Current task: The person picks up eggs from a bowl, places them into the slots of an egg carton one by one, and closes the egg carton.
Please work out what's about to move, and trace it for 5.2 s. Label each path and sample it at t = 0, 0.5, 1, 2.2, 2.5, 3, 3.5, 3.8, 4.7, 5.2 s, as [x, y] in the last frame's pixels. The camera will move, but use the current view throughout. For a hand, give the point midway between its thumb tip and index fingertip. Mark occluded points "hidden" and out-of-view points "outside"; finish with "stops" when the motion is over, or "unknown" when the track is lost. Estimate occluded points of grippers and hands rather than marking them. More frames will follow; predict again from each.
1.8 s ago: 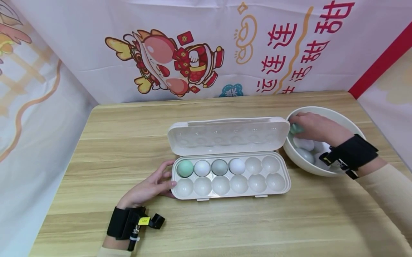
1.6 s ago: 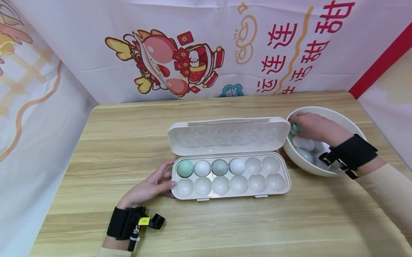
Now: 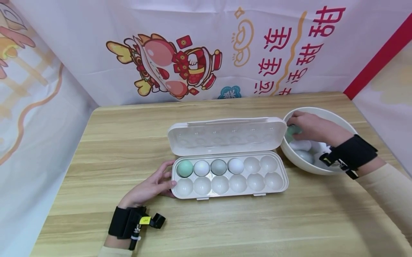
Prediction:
mint green egg: [294, 131] [294, 131] [295, 131] [298, 138] [296, 141] [294, 144] [281, 150] [275, 153] [254, 163] [251, 165]
right hand: [286, 133] [287, 134] [289, 135] [291, 143] [289, 145] [288, 149] [274, 154] [268, 156] [251, 165] [248, 166]

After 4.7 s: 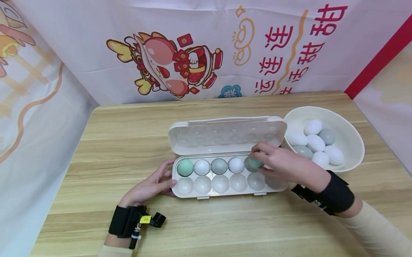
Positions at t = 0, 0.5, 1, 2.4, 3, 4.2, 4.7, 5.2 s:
right hand: [251, 164] [248, 165] [249, 165] [251, 165] [264, 154] [296, 128] [298, 123] [301, 121]

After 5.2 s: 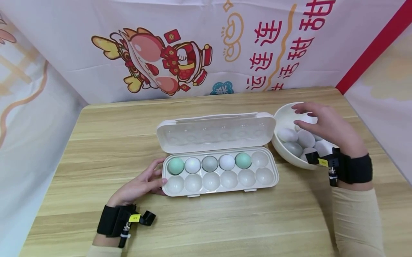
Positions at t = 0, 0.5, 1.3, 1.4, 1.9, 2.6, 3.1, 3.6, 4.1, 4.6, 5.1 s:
white egg: [288, 135] [288, 135] [288, 135] [288, 135] [285, 135] [289, 136] [289, 136] [295, 130] [301, 130] [291, 138] [277, 146]
right hand: [290, 118] [286, 122] [279, 134] [279, 134] [281, 134] [283, 136] [285, 134] [291, 130] [296, 130] [288, 138] [272, 147]

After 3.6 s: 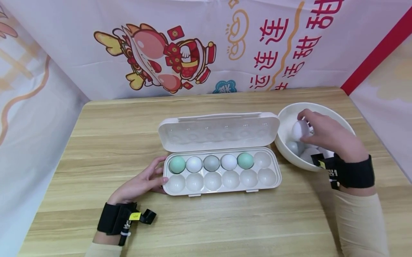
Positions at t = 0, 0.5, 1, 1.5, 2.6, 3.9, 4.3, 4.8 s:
white egg: [300, 131] [306, 131] [296, 139] [281, 147] [264, 156] [262, 158] stops
right hand: [295, 131] [300, 131] [292, 140] [276, 148] [261, 157] [261, 157] [261, 157] [264, 153]

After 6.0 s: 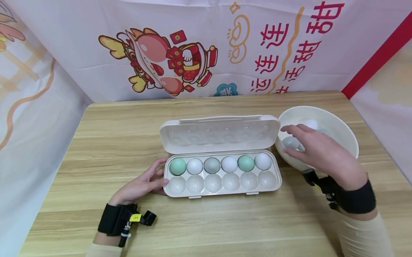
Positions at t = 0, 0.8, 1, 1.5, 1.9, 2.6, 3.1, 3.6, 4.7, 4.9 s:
grey egg: [291, 143] [291, 143] [291, 143] [291, 143] [291, 143] [289, 143] [288, 143] [289, 141] [290, 143] [283, 148]
right hand: [279, 141] [284, 141] [286, 138] [288, 142] [284, 144] [283, 146] [283, 145] [281, 143] [285, 147] [281, 153]

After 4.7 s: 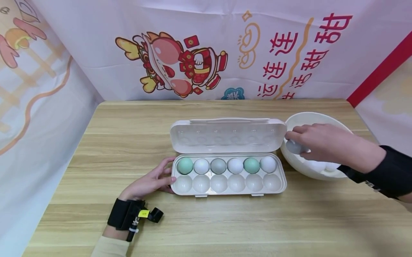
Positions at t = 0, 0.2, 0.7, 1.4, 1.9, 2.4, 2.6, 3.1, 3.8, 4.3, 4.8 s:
grey egg: [296, 146] [290, 151] [274, 163] [247, 178] [220, 186] [197, 188] [189, 187] [181, 186] stops
right hand: [291, 150] [287, 156] [269, 164] [244, 175] [219, 183] [195, 182] [187, 185] [177, 184] [169, 180] [175, 180] [178, 179]

